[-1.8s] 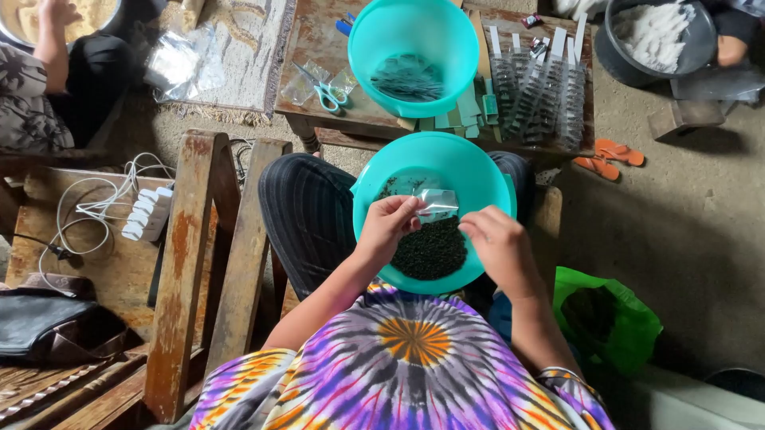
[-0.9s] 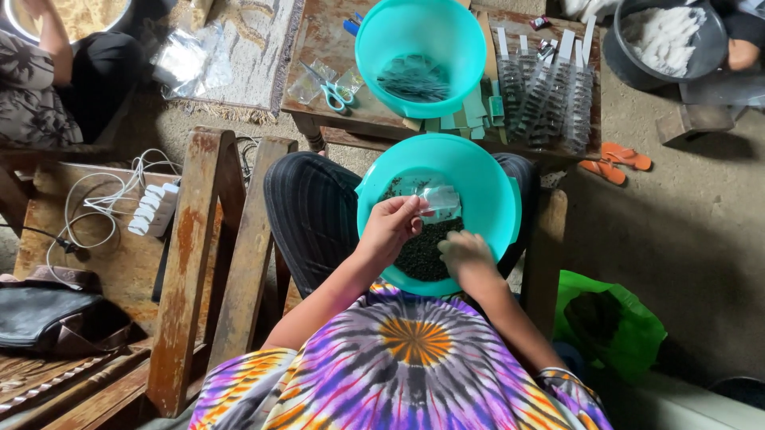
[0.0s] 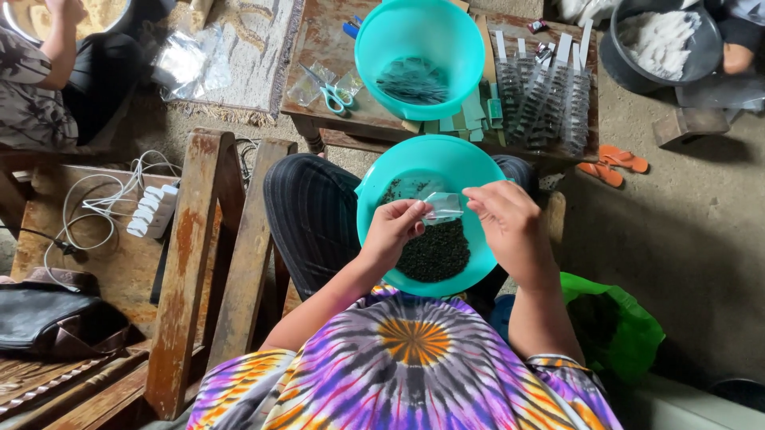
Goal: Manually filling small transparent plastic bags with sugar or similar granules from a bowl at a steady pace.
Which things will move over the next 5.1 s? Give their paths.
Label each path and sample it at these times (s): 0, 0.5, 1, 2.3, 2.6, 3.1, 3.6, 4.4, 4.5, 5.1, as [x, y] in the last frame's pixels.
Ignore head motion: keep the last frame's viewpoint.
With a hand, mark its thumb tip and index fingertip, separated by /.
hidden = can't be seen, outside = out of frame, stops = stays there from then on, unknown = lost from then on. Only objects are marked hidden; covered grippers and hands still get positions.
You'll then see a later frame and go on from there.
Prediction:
left hand: [424, 200]/[429, 207] [415, 196]/[423, 204] [418, 198]/[426, 207] [415, 200]/[424, 203] [425, 204]/[432, 208] [423, 200]/[431, 201] [437, 217]/[441, 211] [442, 217]/[441, 213] [442, 218]/[439, 214] [442, 223]/[432, 216]
right hand: [465, 202]/[461, 196] [438, 258]/[443, 261] [463, 215]/[463, 210] [455, 248]/[455, 253] [458, 208]/[457, 205] [438, 218]/[456, 206] [476, 193]/[475, 192] [464, 193]/[455, 183] [471, 192]/[463, 187] [438, 253]/[443, 256]

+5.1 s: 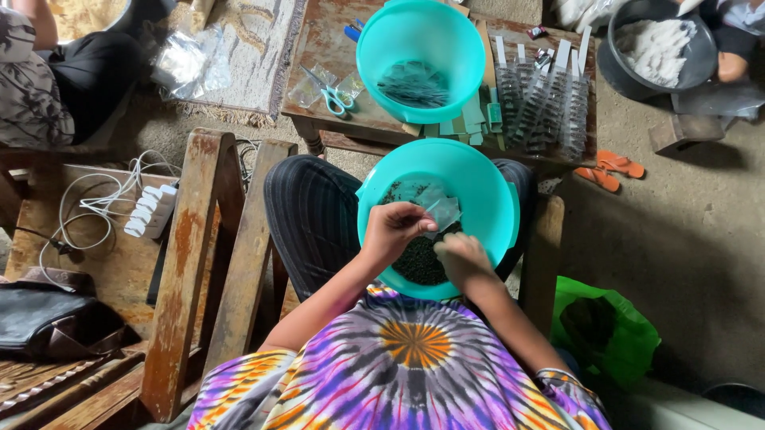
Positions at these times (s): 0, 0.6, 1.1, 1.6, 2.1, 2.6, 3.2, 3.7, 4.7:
small transparent plastic bag: [442, 215] [442, 214] [442, 209] [437, 197] [440, 196] [439, 188] [427, 179] [425, 181] [439, 62]
left hand: [442, 225]/[432, 218] [444, 225]/[435, 216] [441, 212]/[440, 206] [437, 201]/[438, 191] [436, 188]/[440, 179] [438, 192]/[441, 187] [435, 192]/[436, 150] [426, 189]/[431, 151] [411, 163]/[410, 134]
right hand: [437, 255]/[442, 258] [450, 209]/[449, 203] [443, 210]/[452, 190] [441, 195]/[446, 198] [446, 195]/[449, 196] [448, 190]/[448, 195] [441, 192]/[444, 199] [437, 182]/[441, 187] [447, 54]/[448, 52]

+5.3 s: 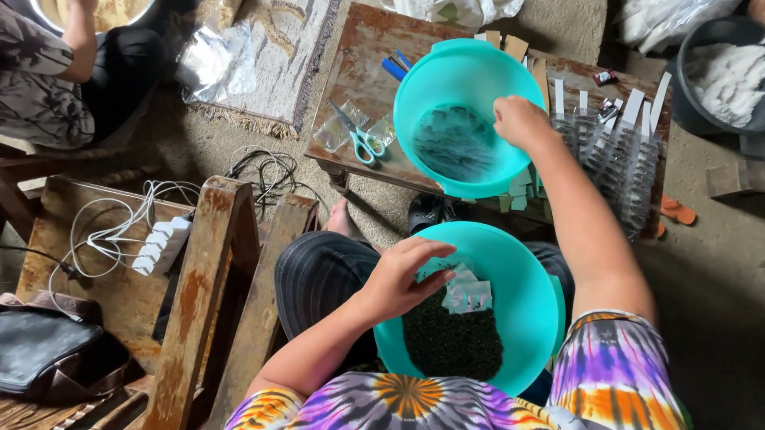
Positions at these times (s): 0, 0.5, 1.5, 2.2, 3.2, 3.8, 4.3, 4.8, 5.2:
left hand: [453, 271]/[457, 248] [452, 270]/[457, 248] [454, 273]/[458, 251] [452, 271]/[458, 250] [455, 268]/[459, 246] [457, 290]/[461, 273] [428, 321]/[429, 314] [432, 330]/[433, 323] [431, 309]/[433, 305]
right hand: [503, 125]/[505, 126] [499, 150]/[502, 144] [497, 138]/[490, 137] [493, 128]/[485, 124] [500, 138]/[479, 143] [516, 313]/[506, 306] [477, 329]/[480, 307] [463, 285]/[470, 277] [474, 280]/[478, 280]

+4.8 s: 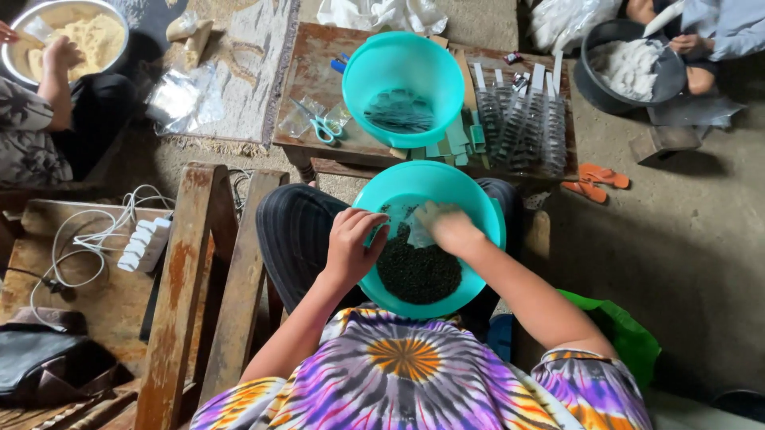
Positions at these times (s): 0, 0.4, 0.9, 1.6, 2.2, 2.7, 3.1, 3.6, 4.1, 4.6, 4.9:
turquoise plastic bowl of dark granules: [428, 239] [429, 235] [427, 228] [416, 209] [420, 215] [419, 206] [420, 205] [417, 197] [417, 201] [419, 209] [419, 211]
small transparent plastic bag: hidden hidden [416, 222] [412, 176] [430, 181] [427, 174] [420, 190] stops
left hand: [388, 225]/[388, 217] [386, 212]/[387, 207] [387, 194]/[389, 193] [349, 181]/[350, 156] [360, 172]/[370, 149] [358, 160]/[369, 139] [359, 162]/[369, 139] [350, 158]/[359, 133] [345, 185]/[348, 160] [361, 182]/[347, 149] [361, 174]/[363, 150]
right hand: [422, 224]/[427, 216] [430, 216]/[433, 216] [423, 217]/[430, 220] [418, 175]/[423, 178] [438, 184]/[443, 184] [434, 189]/[441, 190] [429, 198]/[434, 201] stops

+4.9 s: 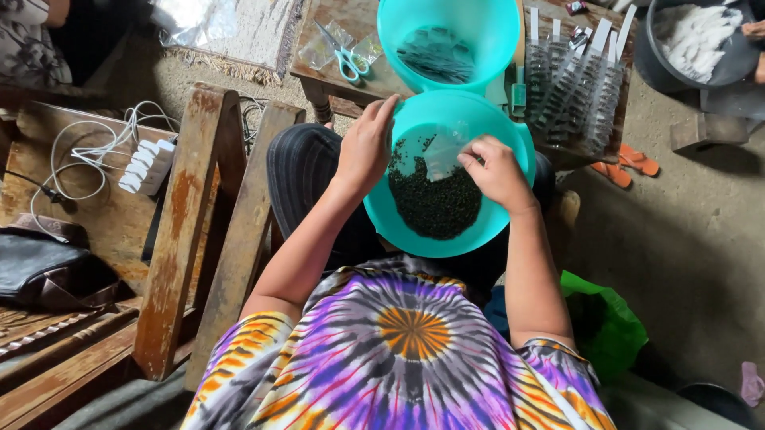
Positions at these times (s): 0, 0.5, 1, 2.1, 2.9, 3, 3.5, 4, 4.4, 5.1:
turquoise plastic bowl of dark granules: [447, 173] [445, 154] stops
small transparent plastic bag: [448, 150] [454, 142] [447, 138] [448, 166] [449, 168] [445, 165] [439, 153] stops
left hand: [390, 122]/[398, 95] [369, 115]/[376, 85] [370, 125]/[370, 99] [453, 171]/[453, 149] [432, 163]/[434, 172] [420, 156]/[425, 166] [415, 152]/[421, 162] [416, 152]/[418, 174] [418, 157]/[420, 178] [415, 152]/[419, 171]
right hand: [459, 158]/[463, 159] [468, 144]/[473, 151] [461, 128]/[463, 134] [458, 176]/[458, 180] [464, 155]/[467, 174] [478, 149]/[468, 169] [464, 191]/[467, 199] [467, 192]/[468, 202] [479, 154]/[479, 149] [456, 189]/[456, 193]

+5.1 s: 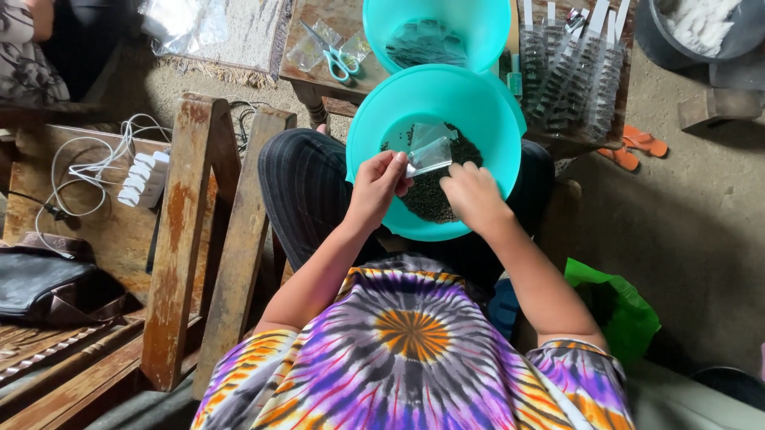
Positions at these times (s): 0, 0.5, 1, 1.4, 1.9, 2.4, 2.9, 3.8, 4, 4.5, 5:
right hand: [451, 186]/[451, 190] [460, 165]/[462, 161] [469, 145]/[459, 129] [436, 190]/[440, 197] [463, 154]/[461, 153] [442, 170]/[438, 168] [444, 183]/[449, 180] [438, 193]/[433, 187] [449, 195]/[449, 206] [470, 151]/[465, 147] [463, 136]/[458, 125]

